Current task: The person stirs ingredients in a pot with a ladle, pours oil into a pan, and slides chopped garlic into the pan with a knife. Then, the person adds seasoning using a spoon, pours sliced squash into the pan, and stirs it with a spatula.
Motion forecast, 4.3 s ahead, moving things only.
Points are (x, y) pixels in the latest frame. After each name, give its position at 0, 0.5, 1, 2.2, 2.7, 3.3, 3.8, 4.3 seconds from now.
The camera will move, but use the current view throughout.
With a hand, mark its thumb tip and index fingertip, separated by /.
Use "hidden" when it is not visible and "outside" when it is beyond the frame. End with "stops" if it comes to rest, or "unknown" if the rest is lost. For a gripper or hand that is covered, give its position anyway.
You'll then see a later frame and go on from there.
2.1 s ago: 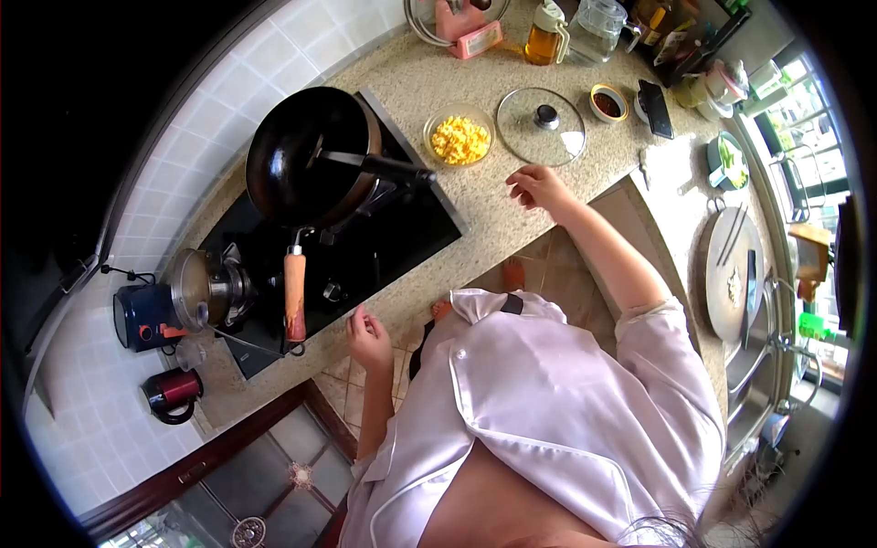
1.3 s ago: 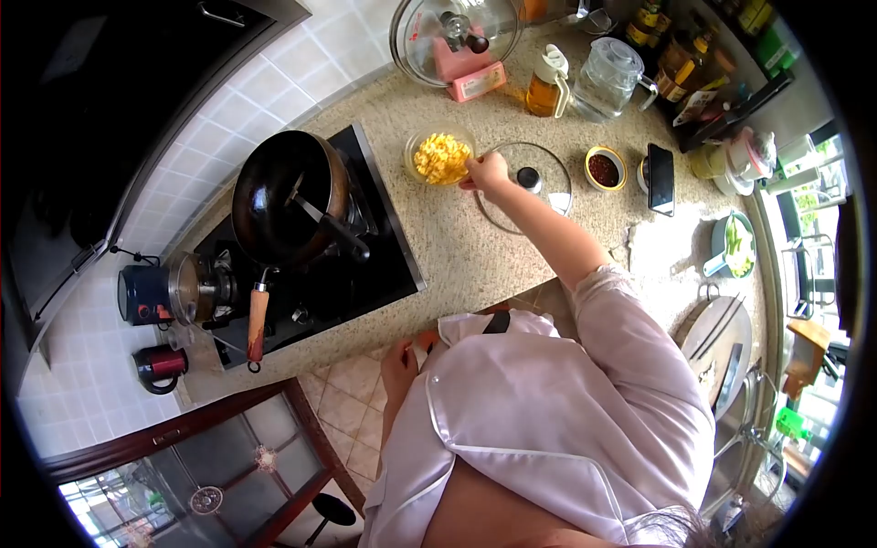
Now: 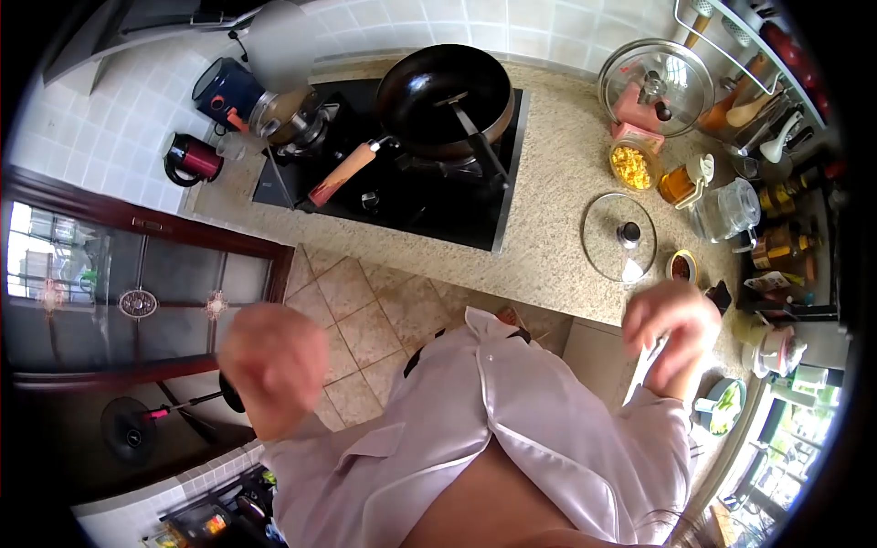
steel ladle: (277, 167) (277, 167) (277, 167) (277, 167) (277, 167) (283, 159) (245, 149) (253, 125)
left hand: (284, 393)/(296, 377) outside (195, 523)/(196, 513) (230, 285)/(234, 284) (224, 273)/(228, 269) (223, 275)/(228, 274) (228, 268)/(232, 266) (226, 275)/(230, 274)
right hand: (658, 382)/(632, 352) outside (299, 463)/(297, 445) (314, 193)/(315, 187) (302, 205)/(304, 196) (290, 207)/(299, 198) (259, 170)/(261, 161) (264, 140)/(260, 129)

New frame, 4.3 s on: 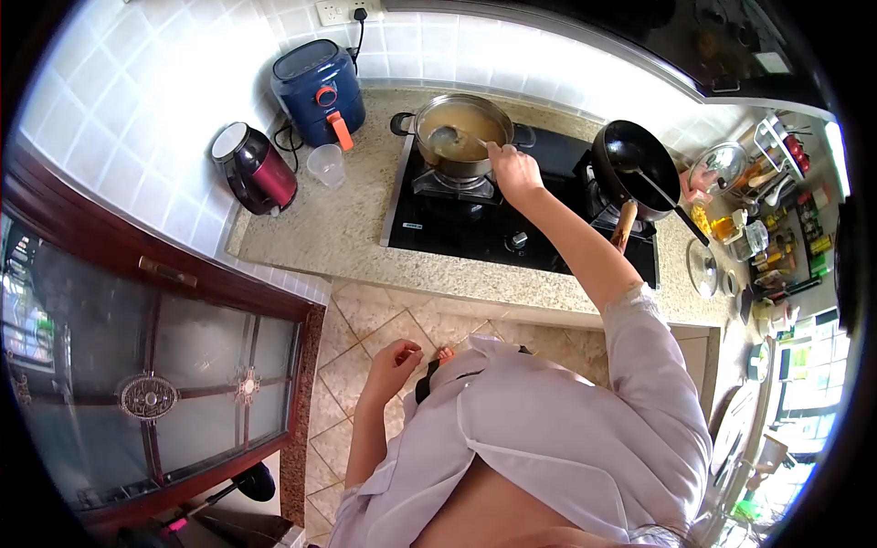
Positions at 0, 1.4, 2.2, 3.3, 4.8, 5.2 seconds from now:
steel ladle: (473, 140) (467, 141) (504, 137) (481, 145) (475, 132) (470, 150)
right hand: (502, 165)/(496, 150) (500, 175)/(492, 153) (526, 158)/(526, 160) (510, 173)/(504, 165) (492, 165)/(489, 154) (503, 181)/(492, 164)

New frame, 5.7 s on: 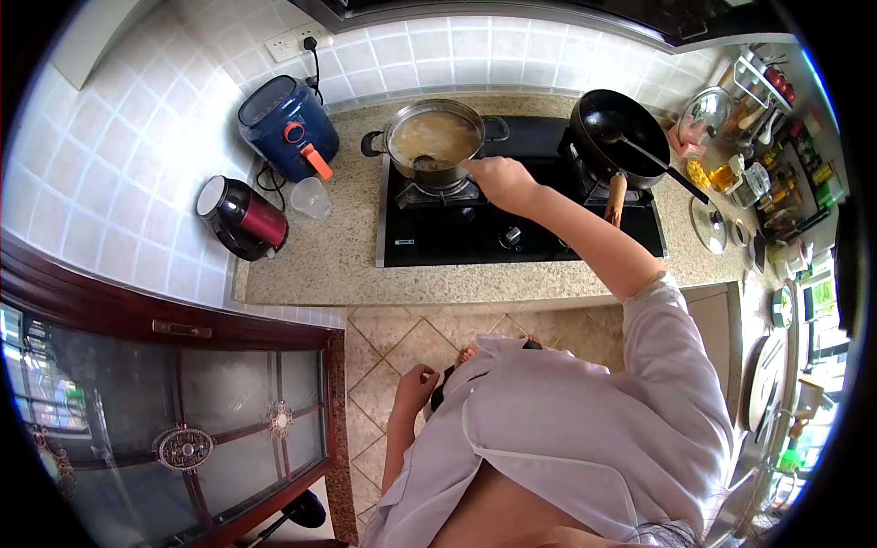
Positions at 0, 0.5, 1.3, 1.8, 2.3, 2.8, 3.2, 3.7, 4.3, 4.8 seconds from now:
steel ladle: (449, 166) (437, 141) (468, 138) (446, 131) (451, 146) (463, 165) (482, 140) (477, 189) (468, 199) (462, 206)
right hand: (482, 176)/(467, 164) (465, 167)/(454, 147) (495, 149)/(494, 149) (469, 130)/(468, 136) (476, 169)/(471, 163) (498, 181)/(486, 169) (519, 179)/(508, 158) (515, 246)/(505, 211) (496, 276)/(488, 241) (500, 300)/(491, 284)

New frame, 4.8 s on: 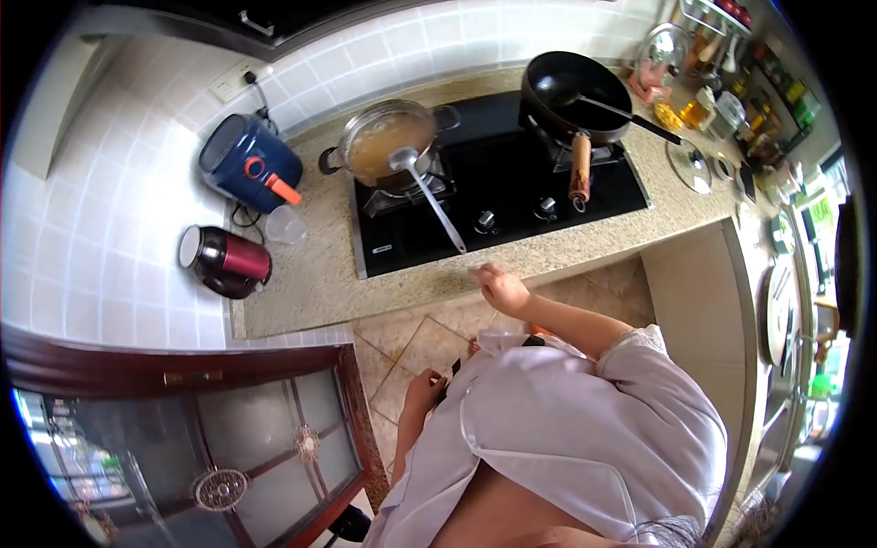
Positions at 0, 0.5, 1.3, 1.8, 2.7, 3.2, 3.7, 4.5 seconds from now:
left hand: (445, 379)/(439, 378) (467, 364)/(460, 362) (550, 469)/(541, 470) (567, 545)/(560, 546) outside outside outside unknown
right hand: (484, 287)/(472, 273) (529, 324)/(535, 327) (577, 402)/(572, 401) (553, 483)/(550, 482) outside unknown

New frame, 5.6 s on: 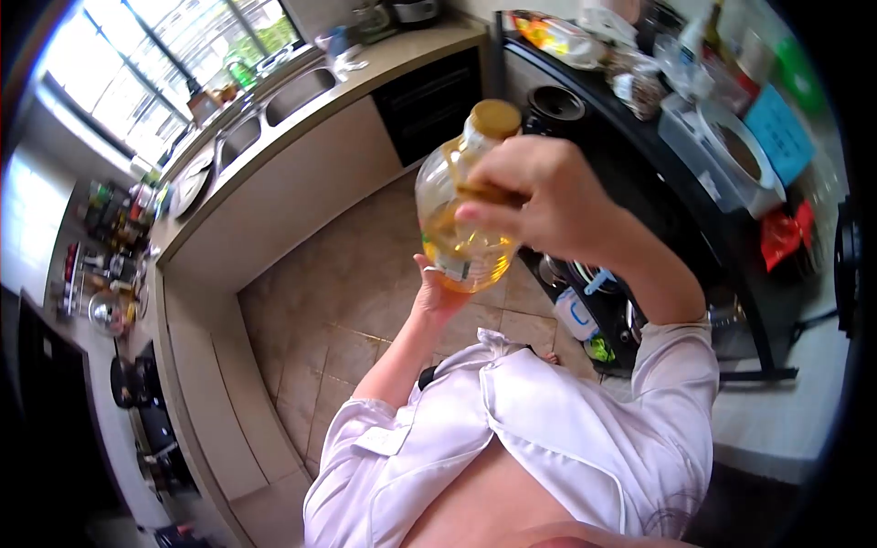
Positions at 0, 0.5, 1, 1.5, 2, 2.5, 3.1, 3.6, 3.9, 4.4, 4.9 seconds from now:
large plastic cooking oil bottle: (469, 212) (350, 283) (365, 306) (328, 326) (273, 363) (245, 381) (184, 388) (159, 420) (142, 430) (135, 438) (133, 436)
gold bottle cap: (495, 119) (217, 239) (223, 259) (196, 275) hidden hidden hidden hidden hidden hidden hidden
left hand: (414, 253)/(467, 236) (323, 337)/(352, 305) (356, 362)/(373, 333) unknown
right hand: (470, 213)/(488, 188) (280, 287)/(263, 234) (279, 275)/(263, 259) (273, 295)/(244, 312) (180, 311)/(176, 321) (197, 359)/(171, 356) (146, 351)/(132, 349) (124, 380)/(112, 376) (111, 390)/(100, 383) stops

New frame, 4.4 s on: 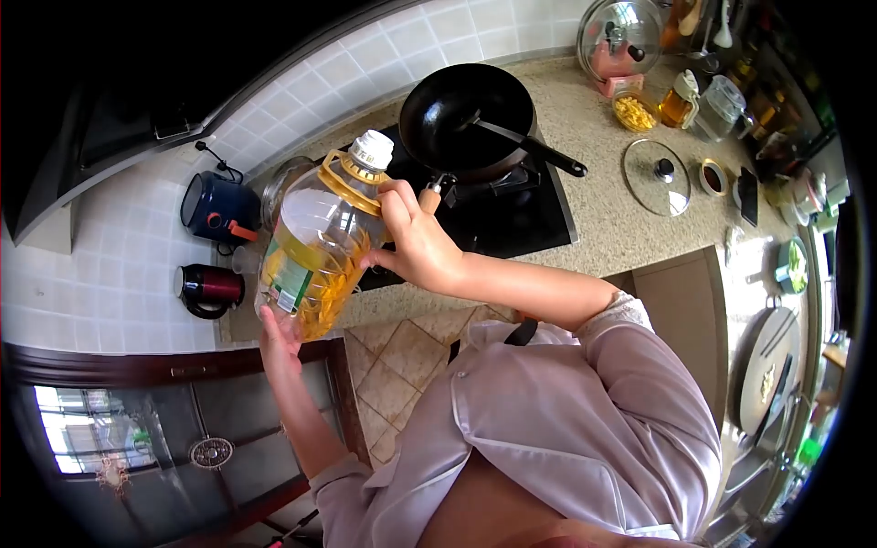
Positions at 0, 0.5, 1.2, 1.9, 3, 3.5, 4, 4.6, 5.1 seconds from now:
large plastic cooking oil bottle: (322, 244) (334, 207) (339, 182) (335, 176) (333, 177) (325, 177) (324, 181) (338, 176) (310, 212)
left hand: (260, 307)/(278, 304) (256, 261)/(278, 270) (252, 219)/(270, 243) (248, 207)/(263, 234) (244, 203)/(258, 234) (237, 207)/(249, 237) (236, 212)/(248, 241) (264, 252)/(290, 257) (277, 292)/(318, 265)
right hand: (366, 267)/(379, 208) (383, 216)/(408, 168) (389, 199)/(414, 156) (386, 195)/(413, 153) (381, 194)/(410, 152) (374, 193)/(403, 150) (374, 197)/(401, 153) (390, 179)/(395, 129) (346, 224)/(326, 188)

